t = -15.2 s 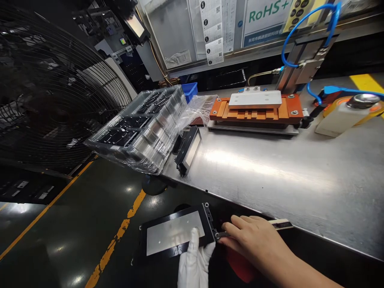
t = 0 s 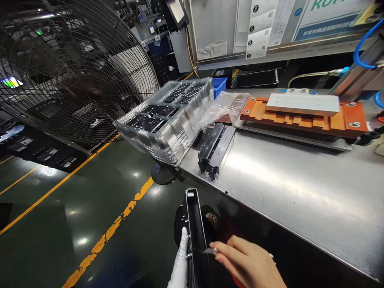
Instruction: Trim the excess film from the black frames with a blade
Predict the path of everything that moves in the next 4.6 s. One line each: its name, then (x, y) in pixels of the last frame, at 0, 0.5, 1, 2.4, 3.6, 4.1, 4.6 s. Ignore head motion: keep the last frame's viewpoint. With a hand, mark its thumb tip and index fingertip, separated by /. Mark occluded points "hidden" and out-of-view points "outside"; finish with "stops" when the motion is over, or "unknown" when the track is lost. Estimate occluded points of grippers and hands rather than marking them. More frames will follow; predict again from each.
black plastic frame with film: (197, 238) (186, 226) (180, 243) (217, 256) (219, 256) (211, 245) (213, 245)
metal utility knife: (211, 251) (223, 258) (235, 264) (234, 242) (245, 218) hidden hidden
left hand: (187, 227)/(197, 225) (177, 218)/(187, 214) (164, 241)/(184, 216) (204, 260)/(204, 231) (201, 258)/(206, 233) (201, 254)/(200, 225) (203, 254)/(200, 224)

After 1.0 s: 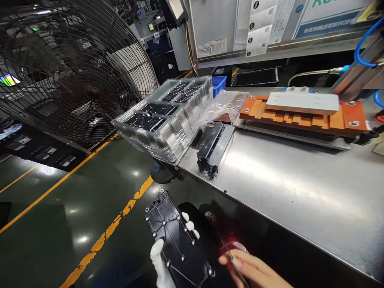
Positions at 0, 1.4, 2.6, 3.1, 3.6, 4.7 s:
black plastic frame with film: (178, 242) (215, 255) (217, 255) (209, 244) (212, 244) (193, 237)
metal utility knife: (233, 262) (232, 241) (243, 217) hidden hidden (234, 257)
left hand: (162, 240)/(183, 215) (203, 259)/(202, 230) (199, 257)/(205, 232) (199, 253)/(198, 224) (201, 253)/(199, 223) (191, 236)/(202, 212)
right hand: (233, 248)/(221, 256) (238, 237)/(235, 252) (238, 225)/(231, 225) unknown

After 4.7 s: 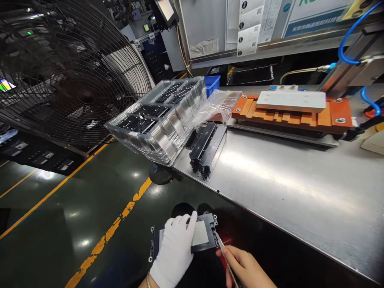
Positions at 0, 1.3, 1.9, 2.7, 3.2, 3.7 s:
black plastic frame with film: (185, 238) (183, 249) (185, 244) (184, 242) (183, 242) (186, 230)
metal utility knife: (226, 256) (234, 248) (229, 261) (231, 256) (231, 254) (225, 264)
left hand: (184, 237)/(195, 213) (179, 257)/(202, 232) (184, 250)/(199, 219) (183, 247)/(196, 217) (182, 246)/(196, 216) (174, 238)/(185, 219)
right hand: (219, 245)/(215, 256) (229, 251)/(218, 238) (223, 252)/(224, 275) (224, 248)/(224, 267) (227, 247)/(224, 265) (227, 254)/(218, 262)

